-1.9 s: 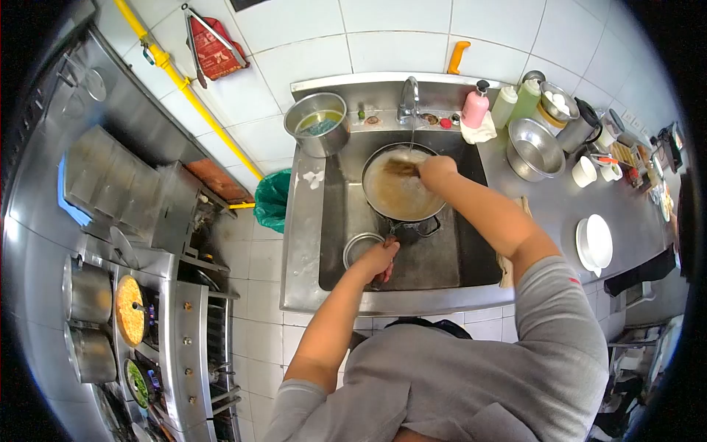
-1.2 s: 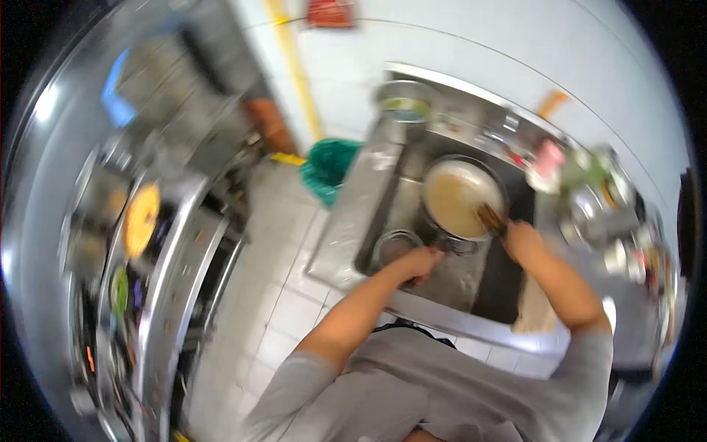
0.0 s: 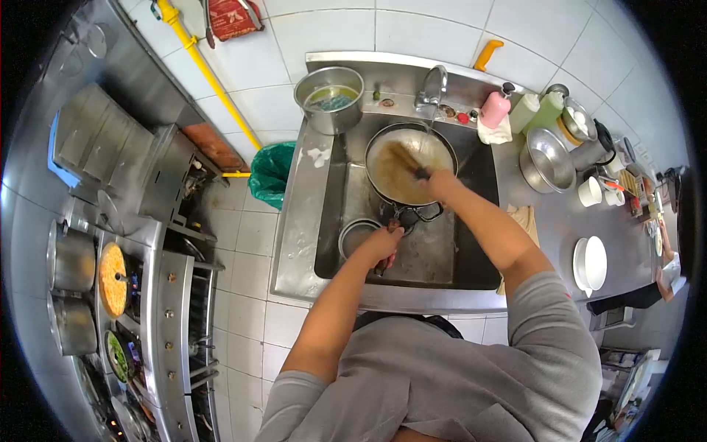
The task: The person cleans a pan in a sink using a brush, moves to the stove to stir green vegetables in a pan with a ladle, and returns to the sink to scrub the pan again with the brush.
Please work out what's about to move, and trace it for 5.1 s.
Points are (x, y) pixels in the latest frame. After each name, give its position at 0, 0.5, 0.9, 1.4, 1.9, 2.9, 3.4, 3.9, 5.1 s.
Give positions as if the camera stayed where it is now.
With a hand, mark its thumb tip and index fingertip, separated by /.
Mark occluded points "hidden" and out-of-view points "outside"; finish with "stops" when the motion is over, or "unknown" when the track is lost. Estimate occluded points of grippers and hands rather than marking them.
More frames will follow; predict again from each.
bamboo wok brush: (409, 161) (398, 170) (410, 169) (398, 194) (388, 184) (411, 197) (404, 168) (400, 160) (423, 189)
right hand: (423, 180)/(427, 170) (415, 186)/(426, 191) (435, 186)/(435, 178) (429, 224)/(416, 195) (403, 217)/(396, 190) (432, 232)/(417, 201) (423, 201)/(414, 176) (406, 195)/(402, 169) (445, 186)/(448, 178)

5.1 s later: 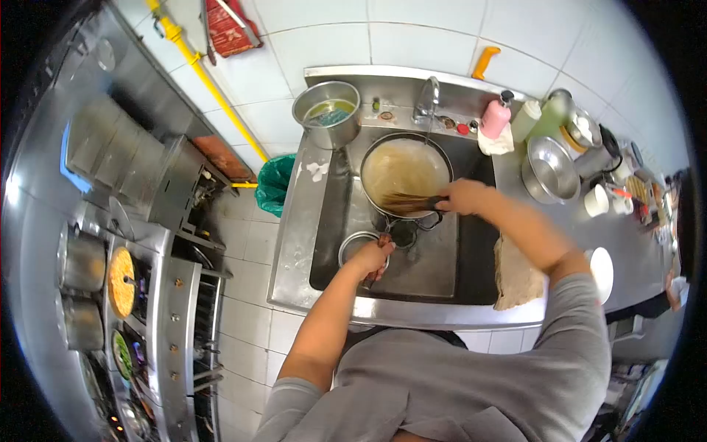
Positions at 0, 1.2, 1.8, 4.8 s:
bamboo wok brush: (416, 203) (538, 263) (529, 248) hidden
dirty frying pan with brown handle: (407, 176) (438, 179) (401, 184) hidden
left hand: (395, 241)/(389, 253) (450, 96)/(447, 107) (401, 252)/(400, 262) (296, 435)/(304, 432)
right hand: (438, 200)/(443, 192) (536, 301)/(550, 290) (519, 259)/(531, 236) (266, 349)/(247, 337)

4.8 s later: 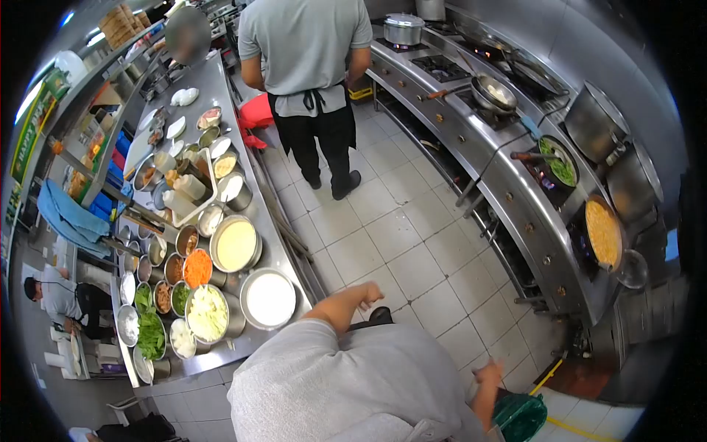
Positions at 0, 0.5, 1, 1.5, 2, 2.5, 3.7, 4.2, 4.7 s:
long steel ladle with wooden handle: (537, 156) (537, 156) (537, 156) (537, 156) (537, 156) (537, 156) (537, 156) (562, 175) (566, 169)
left hand: (384, 295)/(378, 297) (392, 257)/(394, 264) (397, 220)/(403, 224) (498, 211)/(496, 221) (507, 202)/(509, 186) (502, 166)/(496, 182) (394, 156)/(387, 163) (326, 147)/(301, 149) (421, 146)/(417, 146)
right hand: (471, 367)/(491, 355) (455, 315)/(465, 310) (473, 271)/(475, 275) (471, 233)/(469, 238) (488, 206)/(490, 203) (480, 168)/(481, 169) (557, 160)/(555, 166) (563, 196)/(568, 195) (568, 191)/(574, 183)

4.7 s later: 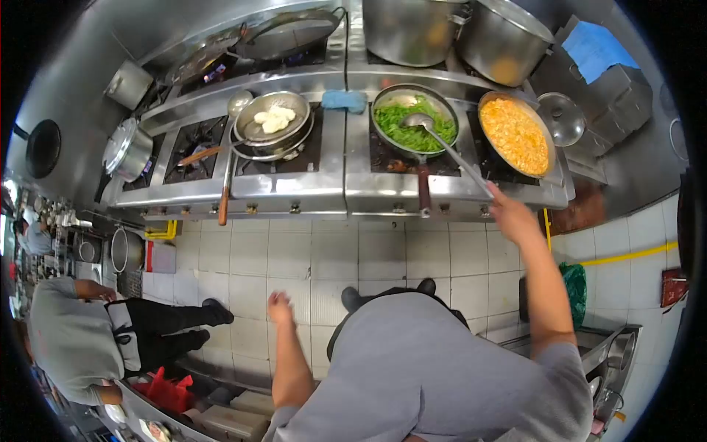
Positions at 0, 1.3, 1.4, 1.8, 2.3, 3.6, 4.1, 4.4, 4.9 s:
frying pan of green vegetables: (414, 120) (431, 138) (427, 125) (422, 126) (419, 114) (417, 120) stops
long steel ladle with wooden handle: (456, 156) (513, 196) (500, 182) (487, 176) (493, 169) (464, 152) (472, 171) (470, 160) (469, 142)
stove burner knob: hidden hidden hidden hidden hidden hidden hidden (393, 208) (376, 220)
left hand: (281, 294)/(276, 291) (459, 211)/(451, 214) (457, 199)/(450, 202) (444, 185)/(440, 193) (440, 179)/(437, 188) (438, 184)/(432, 189) (403, 183)/(414, 193) (392, 207)/(388, 214) (397, 206)/(392, 212)
right hand: (495, 210)/(492, 184) (555, 235)/(541, 215) (538, 228)/(528, 207) (522, 225)/(519, 201) (526, 220)/(522, 193) (491, 198)/(491, 175) (490, 212)/(490, 192) (494, 214)/(496, 191) (490, 213)/(497, 189)

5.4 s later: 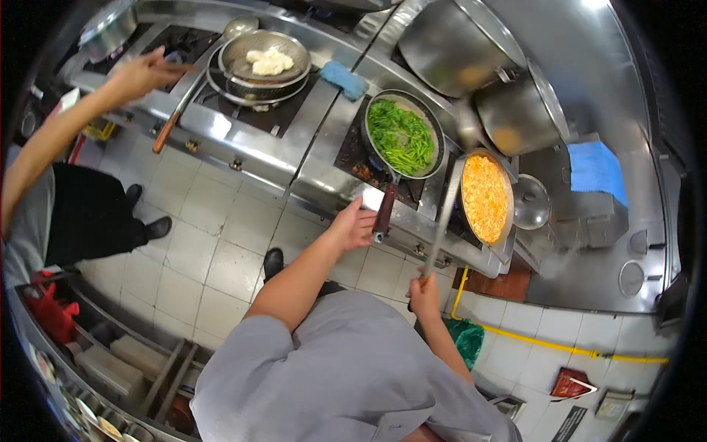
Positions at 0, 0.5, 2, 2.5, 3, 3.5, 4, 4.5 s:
long steel ladle with wooden handle: (446, 210) (425, 184) (428, 212) (458, 194) (546, 83) (543, 82) (560, 98) (387, 175)
left hand: (362, 196)/(373, 211) (394, 205)/(390, 208) (412, 221)/(401, 222) (429, 225)/(421, 193) (523, 107)/(513, 102) (534, 85)/(531, 86) (549, 92)/(538, 98) (348, 222)/(347, 201)
right hand: (413, 276)/(419, 269) (432, 240)/(444, 217) (422, 273)/(424, 273) (434, 264)/(435, 255) (462, 308)/(474, 299) (362, 378)/(361, 382) (396, 356)/(398, 357) (395, 353)/(396, 352)

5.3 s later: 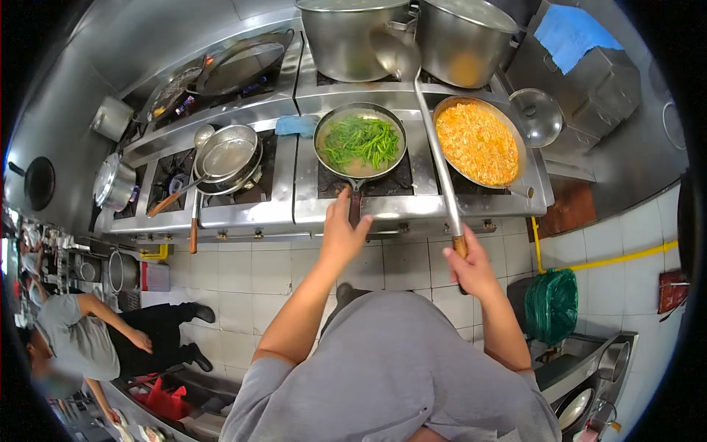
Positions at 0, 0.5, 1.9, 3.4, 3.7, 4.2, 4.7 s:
frying pan of green vegetables: (360, 141) (359, 141) (362, 155) (366, 156) (362, 149) (361, 148) (371, 157)
long steel ladle with wooden handle: (440, 160) (402, 186) (408, 213) (412, 195) (415, 209) (402, 191) (443, 216)
left hand: (369, 213)/(359, 191) (361, 212)/(359, 216) (375, 227)/(371, 235) (384, 241)/(379, 242) (368, 212)/(367, 221) (354, 210)/(353, 218) (376, 243)/(371, 246)
right hand: (444, 252)/(443, 225) (444, 233)/(438, 204) (454, 251)/(447, 221) (443, 254)/(444, 227) (446, 267)/(448, 241) (451, 233)/(442, 206) (486, 260)/(477, 235)

